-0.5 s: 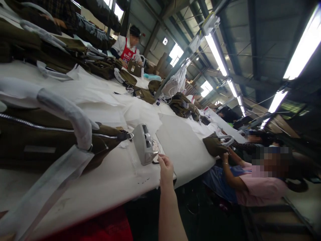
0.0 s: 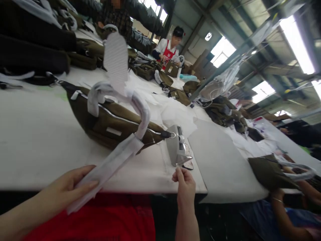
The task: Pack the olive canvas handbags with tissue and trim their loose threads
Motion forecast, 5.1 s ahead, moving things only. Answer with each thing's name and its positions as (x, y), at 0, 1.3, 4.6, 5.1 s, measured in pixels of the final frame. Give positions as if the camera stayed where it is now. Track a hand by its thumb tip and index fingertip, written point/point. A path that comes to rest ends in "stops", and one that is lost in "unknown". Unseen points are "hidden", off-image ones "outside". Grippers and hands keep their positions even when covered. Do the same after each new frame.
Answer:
tissue-wrapped bag strap: (108, 171) (111, 171) (120, 158) (120, 158)
left hand: (100, 180)/(104, 177) (105, 173)/(113, 165) unknown
right hand: (176, 167)/(175, 171) (105, 181)/(100, 181) (150, 127)/(154, 127) (159, 129)/(161, 130)

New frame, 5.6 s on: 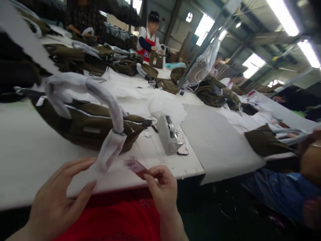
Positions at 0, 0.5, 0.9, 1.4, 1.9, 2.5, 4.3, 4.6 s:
brown hang tag with string: (136, 167) (85, 206) (72, 227) (64, 226) (44, 165) (59, 136) (68, 135) (67, 135)
right hand: (147, 174)/(149, 175) (104, 201)/(106, 199) (99, 210)/(93, 205) (97, 196)/(92, 200) (69, 153)/(61, 157) (78, 114)/(76, 114) unknown

